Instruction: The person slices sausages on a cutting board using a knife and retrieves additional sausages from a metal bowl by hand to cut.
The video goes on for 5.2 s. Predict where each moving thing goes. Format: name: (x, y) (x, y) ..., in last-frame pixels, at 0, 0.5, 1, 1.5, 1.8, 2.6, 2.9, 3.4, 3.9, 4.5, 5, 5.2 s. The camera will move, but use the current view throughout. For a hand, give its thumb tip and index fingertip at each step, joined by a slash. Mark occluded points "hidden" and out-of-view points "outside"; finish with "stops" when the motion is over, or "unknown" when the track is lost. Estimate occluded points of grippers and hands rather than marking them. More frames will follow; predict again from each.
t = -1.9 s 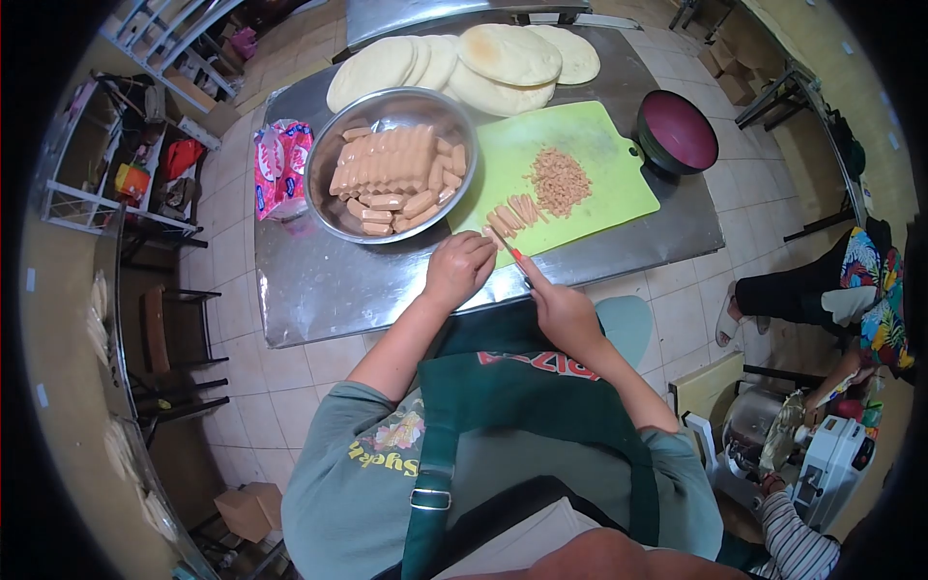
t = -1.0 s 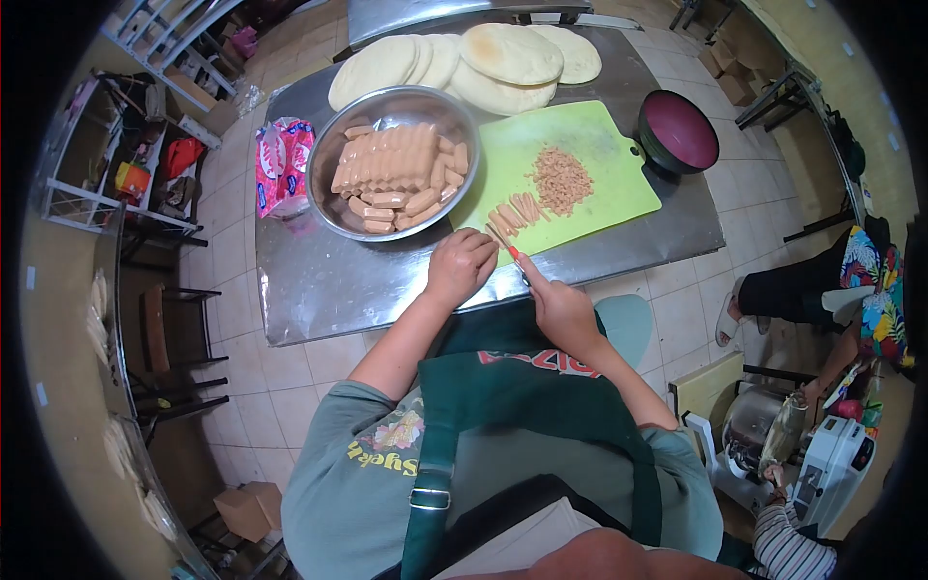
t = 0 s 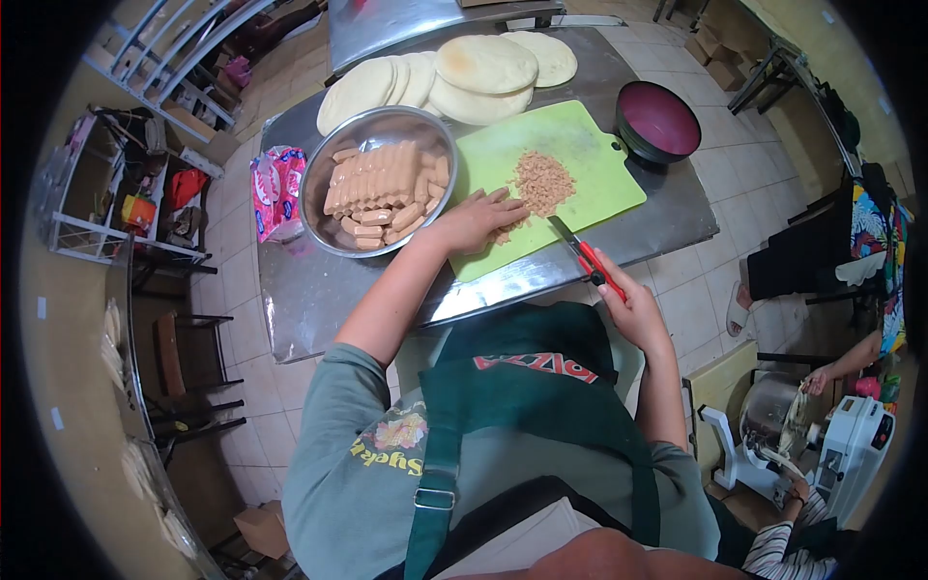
red-handled knife: (586, 257) (575, 253) (533, 238) (527, 226) (534, 218) (531, 242) (536, 237) (538, 253) (530, 238) (516, 220) (539, 243) (521, 229)
bunch of sausage strips: (506, 226) (501, 227) (495, 210) stops
left hand: (496, 235)/(527, 210) (497, 236)/(508, 213) (500, 224)/(488, 199) (502, 217)/(495, 197) (501, 215)/(498, 197) (504, 214)/(501, 203) (503, 213)/(499, 205) stops
right hand: (601, 288)/(598, 248) (593, 287)/(588, 250) (547, 268)/(542, 233) (539, 263)/(530, 221) (545, 257)/(538, 215) (553, 285)/(536, 243) (551, 274)/(543, 234) (558, 294)/(546, 251) (547, 275)/(537, 234) (533, 256)/(521, 215) (556, 283)/(548, 245) (536, 263)/(530, 226)

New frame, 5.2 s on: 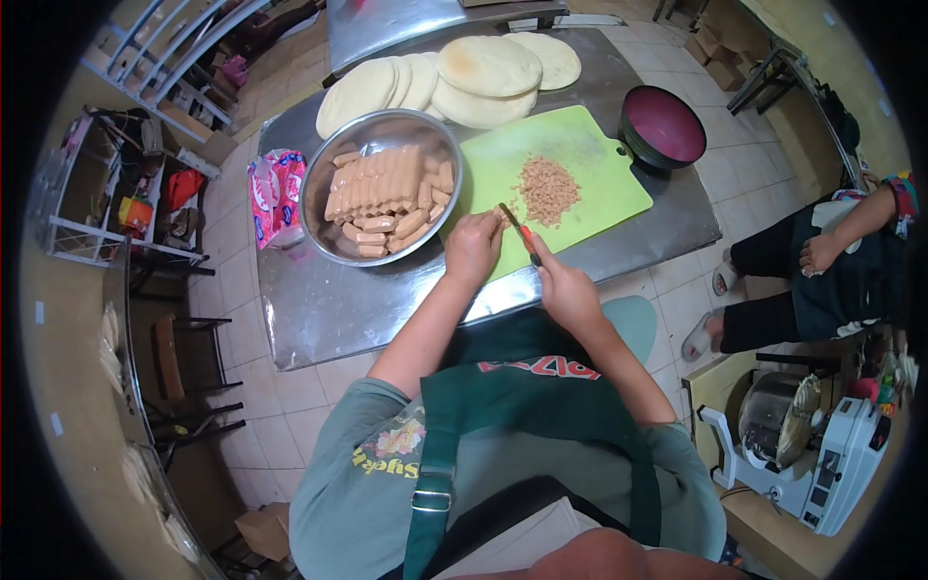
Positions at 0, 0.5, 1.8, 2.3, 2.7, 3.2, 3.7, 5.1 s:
red-handled knife: (526, 236) (542, 263) (534, 242) (516, 231) (537, 262) (514, 235) (537, 262) (518, 243)
left hand: (503, 225)/(499, 217) (501, 226)/(498, 221) (499, 229)/(494, 223) (499, 228)/(494, 223) (498, 230)/(494, 226) (495, 230)/(494, 227) (495, 232)/(492, 228) (494, 234)/(490, 233)
right hand: (541, 271)/(535, 233) (560, 300)/(551, 261) (553, 277)/(544, 235) (534, 265)/(521, 224) (557, 301)/(547, 264) (532, 272)/(522, 233) (561, 303)/(544, 263) (539, 279)/(529, 239)

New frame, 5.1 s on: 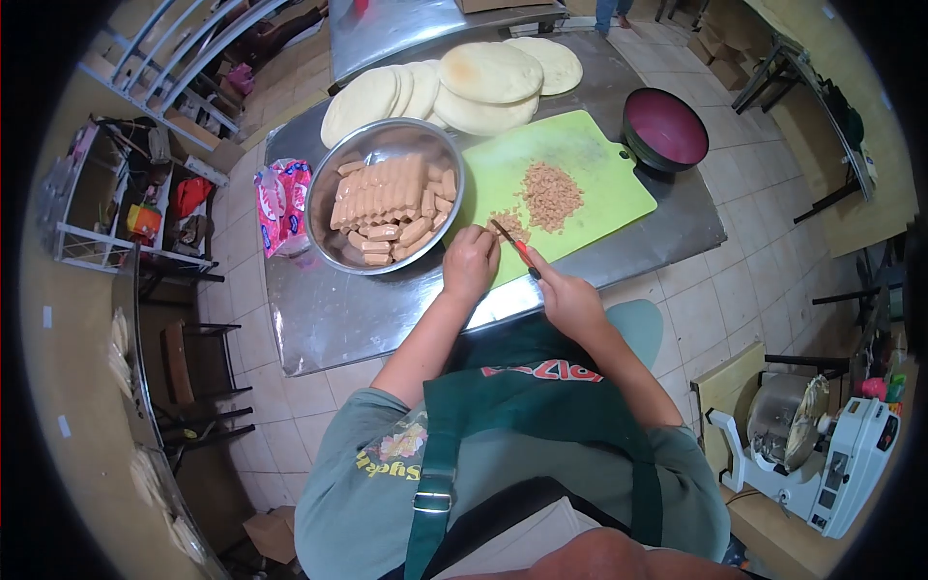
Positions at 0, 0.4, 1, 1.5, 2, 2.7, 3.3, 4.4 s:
red-handled knife: (521, 249) (515, 245) (528, 264) (515, 248) (527, 262) (513, 249) (532, 268) (513, 259)
right hand: (542, 285)/(531, 246) (537, 280)/(519, 243) (560, 306)/(536, 266) (540, 283)/(523, 246) (554, 296)/(536, 264) (540, 284)/(518, 245) (562, 304)/(541, 268) (546, 301)/(523, 261)

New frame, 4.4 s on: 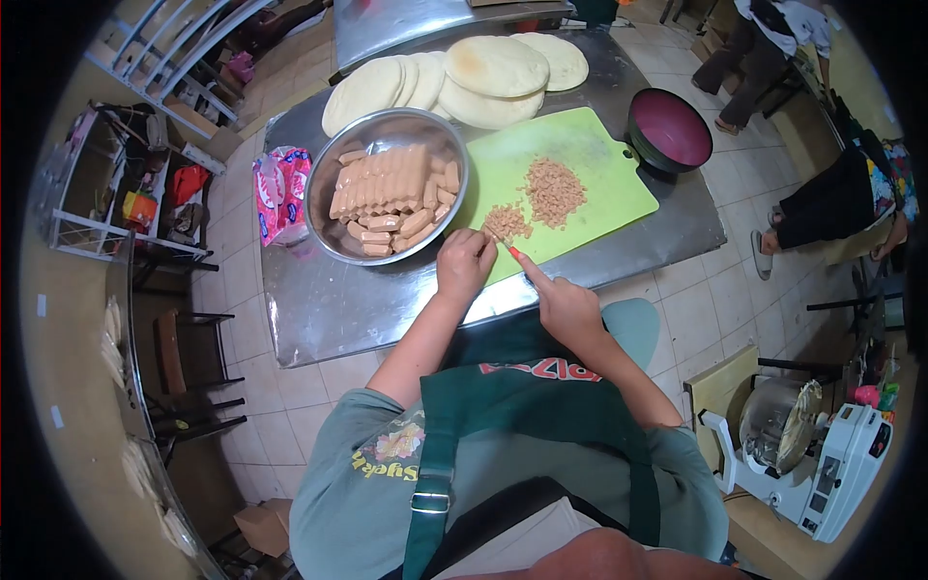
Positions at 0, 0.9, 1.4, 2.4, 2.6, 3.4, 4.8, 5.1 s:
red-handled knife: (515, 254) (514, 255) (505, 248) (506, 249) (506, 252) (505, 257) (507, 262) (514, 273)
left hand: (492, 242)/(486, 244) (491, 243)/(485, 245) (490, 243)/(486, 245) (486, 243)/(484, 240) (486, 243)/(482, 242) (482, 246)/(478, 244) (476, 253)/(473, 249) (475, 250)/(470, 250)
right hand: (547, 296)/(525, 256) (546, 297)/(521, 257) (538, 286)/(509, 245) (529, 287)/(513, 248) (530, 291)/(513, 252) (537, 295)/(512, 257) (537, 301)/(516, 262) (541, 313)/(520, 272)

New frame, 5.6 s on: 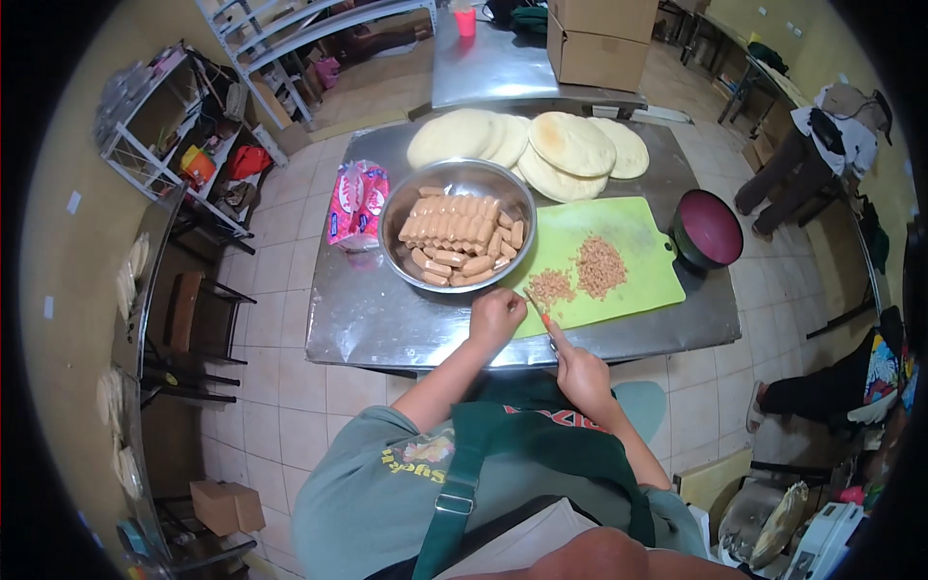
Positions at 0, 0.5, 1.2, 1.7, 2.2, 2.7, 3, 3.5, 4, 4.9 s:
red-handled knife: (547, 320) (553, 327) (544, 324) (554, 335) (564, 336) (579, 313) (579, 319) (598, 328) (668, 282) (663, 258)
left hand: (521, 303)/(515, 305) (522, 302)/(515, 305) (523, 304)/(515, 305) (522, 302)/(517, 303) (522, 294)/(520, 285) (540, 313)/(538, 284) (553, 334)/(561, 297) (580, 344)/(586, 298) (540, 295)/(532, 273) (509, 299)/(507, 276)
right hand: (561, 355)/(551, 319) (568, 364)/(561, 327) (557, 358)/(549, 321) (566, 369)/(562, 332) (577, 366)/(575, 332) (591, 349)/(585, 322) (596, 350)/(583, 325) (603, 345)/(597, 323) (662, 311)/(670, 284) (517, 307)/(511, 287)

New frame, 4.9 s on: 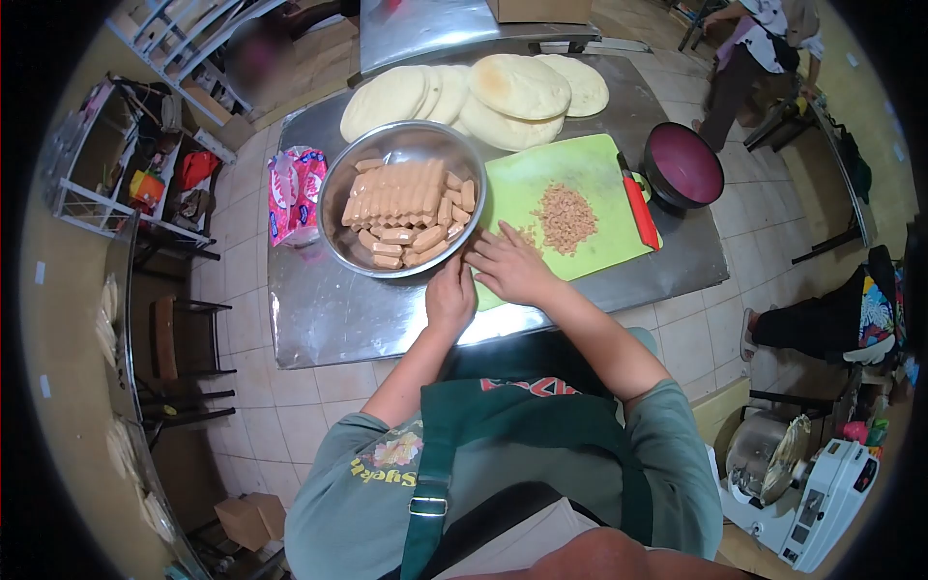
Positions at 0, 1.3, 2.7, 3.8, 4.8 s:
pile of diced sausage: (564, 217) (588, 194) (598, 191) stops
left hand: (468, 269)/(463, 244) (471, 275)/(473, 245) (470, 273)/(473, 247) (480, 277)/(471, 260) (485, 280)/(477, 270)
right hand: (480, 275)/(469, 255) (567, 185)/(572, 183) (611, 136)/(615, 132) (392, 252)/(386, 242) (405, 290)/(389, 267)

